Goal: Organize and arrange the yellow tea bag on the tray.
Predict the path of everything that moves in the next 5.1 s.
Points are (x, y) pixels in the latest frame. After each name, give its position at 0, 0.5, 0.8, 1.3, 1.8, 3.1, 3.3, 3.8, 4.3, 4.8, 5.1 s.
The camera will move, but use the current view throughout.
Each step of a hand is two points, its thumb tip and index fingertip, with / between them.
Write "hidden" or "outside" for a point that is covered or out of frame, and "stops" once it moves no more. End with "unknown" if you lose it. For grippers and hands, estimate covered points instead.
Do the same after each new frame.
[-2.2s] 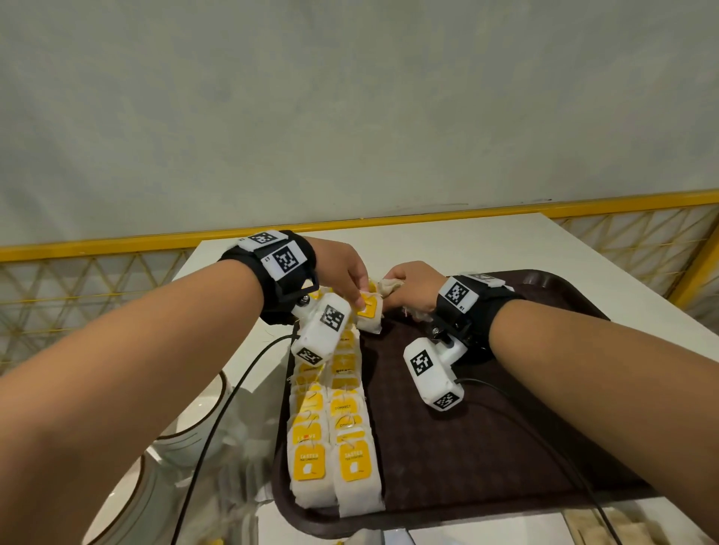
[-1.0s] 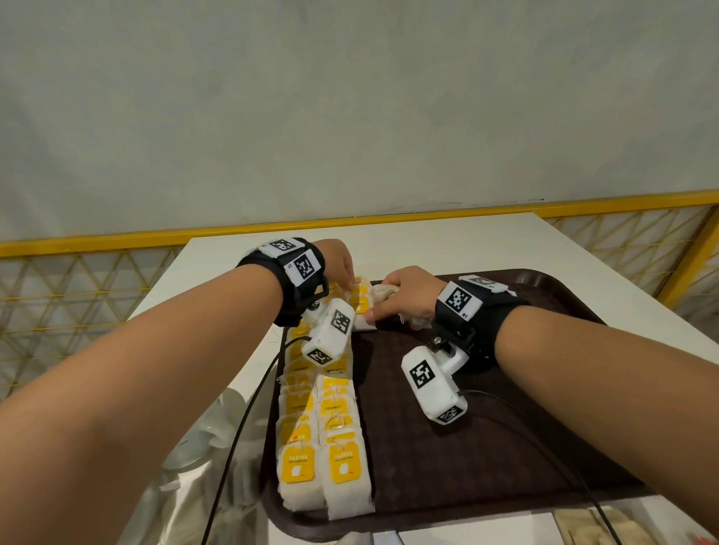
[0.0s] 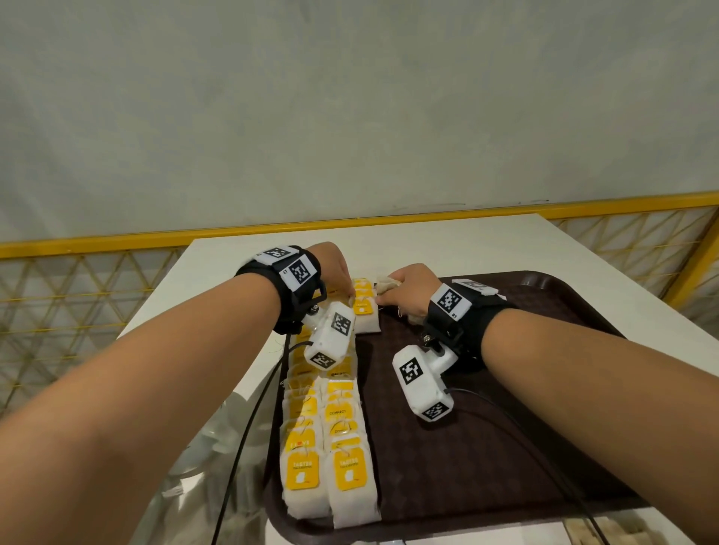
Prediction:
handful of yellow-tagged tea bags: (386, 285) (381, 303) (379, 303) (390, 283) (388, 274) (478, 333) (465, 352) (428, 402) (455, 402) (435, 459) (470, 445)
yellow-tagged tea bag: hidden hidden hidden hidden hidden (401, 348) (377, 382) (377, 412) (351, 415) (358, 440) (355, 436)
left hand: (355, 291)/(344, 287) (352, 291)/(342, 289) (359, 293)/(342, 292) (355, 296)/(344, 293) (357, 271)/(351, 273) (398, 322)/(401, 286) (362, 355)/(384, 363) (370, 380)/(384, 394) (337, 389)/(358, 384) (367, 395)/(378, 422) (342, 429)/(357, 425)
right hand: (377, 299)/(380, 297) (363, 329)/(372, 310) (362, 326)/(372, 314) (382, 297)/(388, 288) (375, 289)/(383, 284) (397, 294)/(399, 301) (412, 291)/(405, 317) (377, 349)/(371, 365) (397, 375)/(409, 365) (369, 470)/(386, 458) (399, 429)/(403, 420)

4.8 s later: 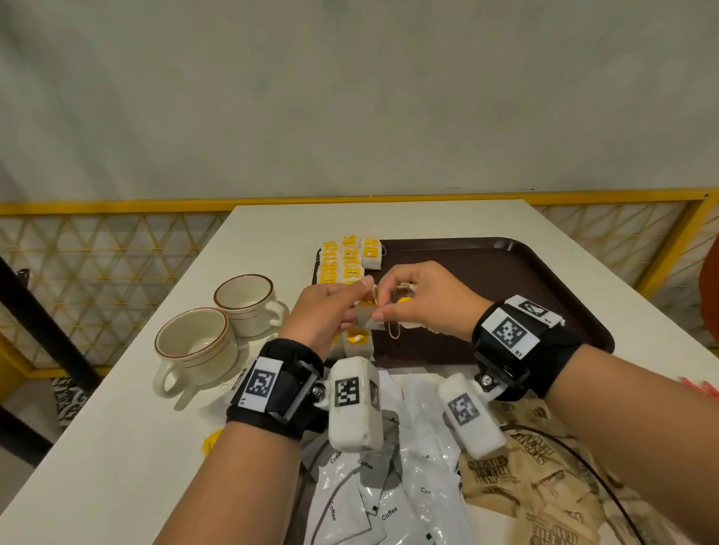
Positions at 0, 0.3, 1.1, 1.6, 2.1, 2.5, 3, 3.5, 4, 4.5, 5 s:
handful of yellow-tagged tea bags: (409, 310) (432, 310) (429, 313) (420, 312) (415, 319) (429, 305) (418, 307) (428, 302) (396, 317) (388, 309) (397, 324)
yellow-tagged tea bag: (365, 306) (363, 304) (377, 308) (377, 306) (387, 337) (382, 305) (376, 301) (375, 302) (374, 295) stops
left hand: (371, 278)/(378, 298) (355, 302)/(365, 295) (360, 296)/(361, 290) (373, 294)/(374, 277) (401, 294)/(401, 324) (376, 298)/(377, 315) (368, 293)/(372, 306) (367, 294)/(371, 310) (372, 291)/(379, 307) (370, 291)/(374, 305) (366, 290)/(371, 306)
right hand: (371, 316)/(381, 309) (389, 299)/(393, 299) (387, 307)/(380, 284) (380, 294)/(382, 291) (396, 278)/(380, 289) (413, 287)/(391, 283) (417, 303)/(402, 280) (424, 291)/(419, 276) (395, 297)/(384, 281) (391, 298)/(389, 290) (398, 304)/(393, 297)

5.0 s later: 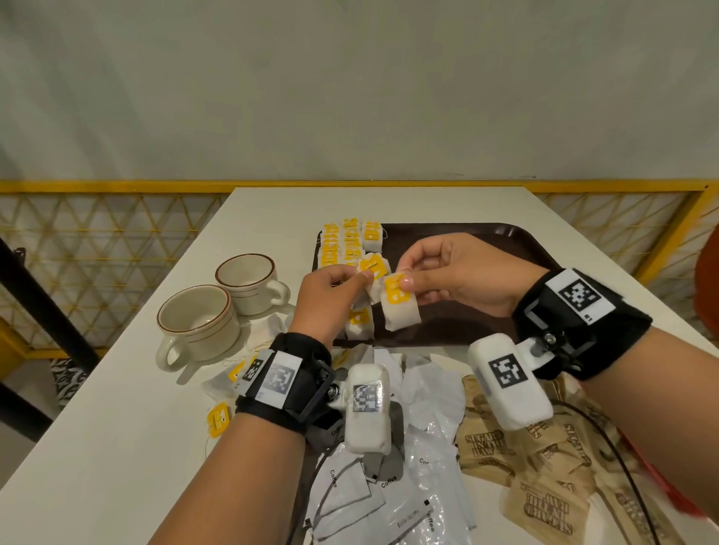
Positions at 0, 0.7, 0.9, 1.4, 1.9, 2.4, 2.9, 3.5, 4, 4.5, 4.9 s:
handful of yellow-tagged tea bags: (399, 301) (397, 288) (396, 280) (392, 285) (386, 294) (387, 300) (417, 304) (411, 286) (418, 293) (430, 298) (415, 314)
yellow-tagged tea bag: (373, 273) (382, 273) (377, 290) (375, 294) (374, 291) (375, 287) (377, 283) (385, 292) (387, 293) (379, 285) (401, 290)
left hand: (368, 269)/(373, 285) (376, 266)/(394, 276) (374, 259)/(398, 271) (388, 273)/(397, 273) (377, 277)/(386, 280) (378, 284)/(387, 283) (366, 273)/(377, 276) (384, 273)/(392, 274) (388, 274)/(396, 273) (377, 279)/(376, 260) (393, 280)/(399, 273)
right hand: (401, 281)/(396, 275) (396, 275)/(391, 259) (399, 268)/(399, 260) (397, 274)/(392, 260) (398, 275)/(400, 269) (395, 292)/(396, 265) (424, 298)/(416, 279) (406, 276)/(403, 266) (415, 282)/(412, 273) (435, 290)/(427, 272) (410, 298)/(402, 276)

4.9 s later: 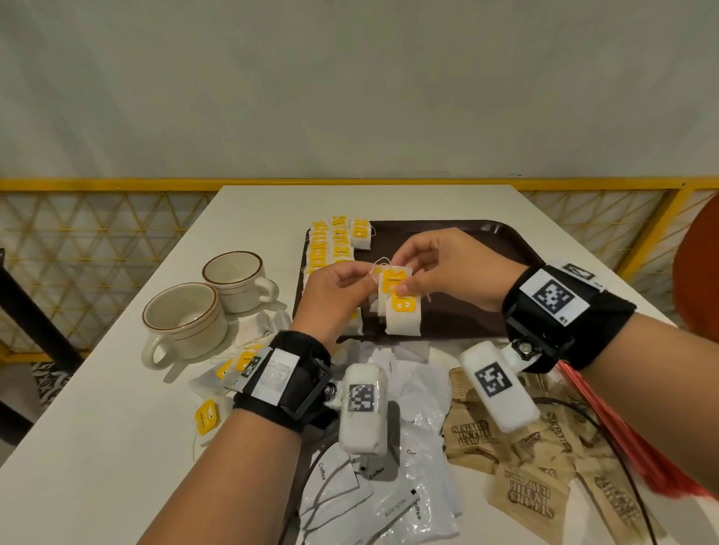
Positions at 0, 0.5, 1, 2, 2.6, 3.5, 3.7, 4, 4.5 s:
handful of yellow-tagged tea bags: (402, 309) (396, 305) (396, 295) (357, 284) (376, 236) (369, 245) (369, 245) stops
yellow-tagged tea bag: (388, 285) (382, 283) (382, 289) (354, 277) (375, 231) (368, 236) (367, 237) (368, 238) (370, 242)
yellow-tagged tea bag: (393, 316) (393, 316) (393, 316) (409, 295) (411, 260) (371, 259) stops
left hand: (381, 276)/(386, 269) (379, 282)/(379, 274) (382, 280)/(388, 276) (350, 272)/(346, 267) (375, 230)/(369, 223) (360, 226)/(360, 228) (362, 230)/(362, 230) (359, 227)/(365, 232) (368, 231)/(367, 235)
right hand: (396, 293)/(389, 271) (401, 294)/(395, 269) (401, 289)/(390, 261) (406, 282)/(397, 281) (417, 258)/(406, 241) (379, 246)/(379, 236) (376, 243)/(374, 233) (374, 250)/(373, 232) (378, 251)/(374, 233)

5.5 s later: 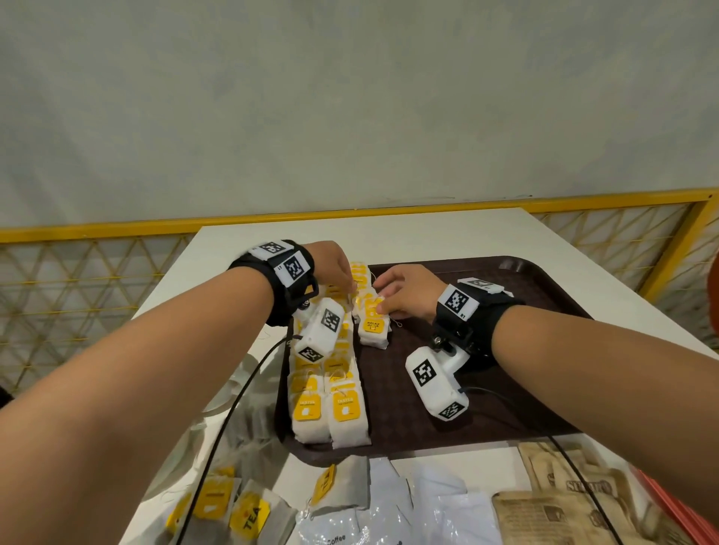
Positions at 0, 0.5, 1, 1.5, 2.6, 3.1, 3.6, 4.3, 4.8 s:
left hand: (358, 285)/(348, 286) (358, 283)/(353, 282) (357, 292)/(346, 290) (358, 289)/(345, 290) (363, 295)/(348, 295) (358, 306)/(349, 302) (350, 304)/(343, 301) (346, 274)/(340, 275) (355, 273)/(344, 272)
right hand: (376, 312)/(372, 291) (372, 322)/(374, 300) (372, 322)/(375, 302) (373, 322)/(373, 303) (364, 331)/(373, 307) (361, 336)/(376, 332) (376, 323)/(370, 320) (373, 291)/(375, 289) (369, 292)/(368, 281)

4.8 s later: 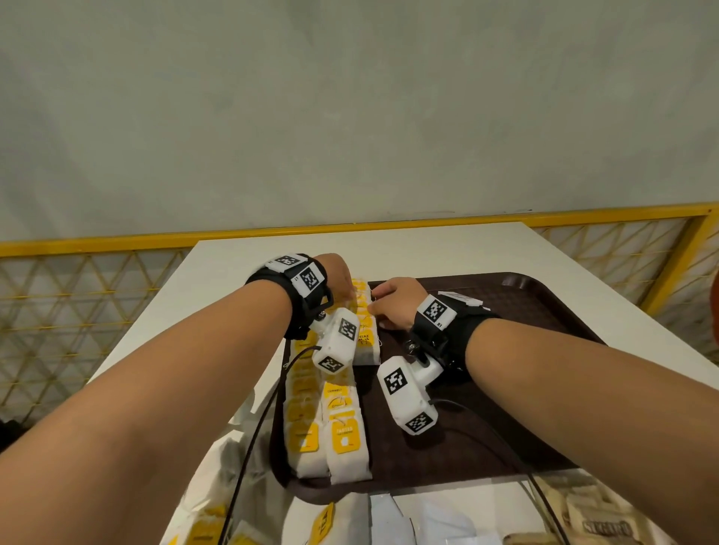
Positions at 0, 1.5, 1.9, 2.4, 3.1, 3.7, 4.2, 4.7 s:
yellow-tagged tea bag: (339, 521) (339, 521) (339, 521) (339, 521) (339, 521) (318, 527) hidden hidden
left hand: (354, 291)/(343, 290) (350, 282)/(353, 287) (326, 280)/(312, 299) unknown
right hand: (369, 310)/(367, 299) (368, 335)/(363, 332) (378, 338)/(375, 337) (356, 370)/(346, 368) (349, 405)/(347, 403) outside/(286, 519) (230, 493)/(235, 499) outside/(224, 540)

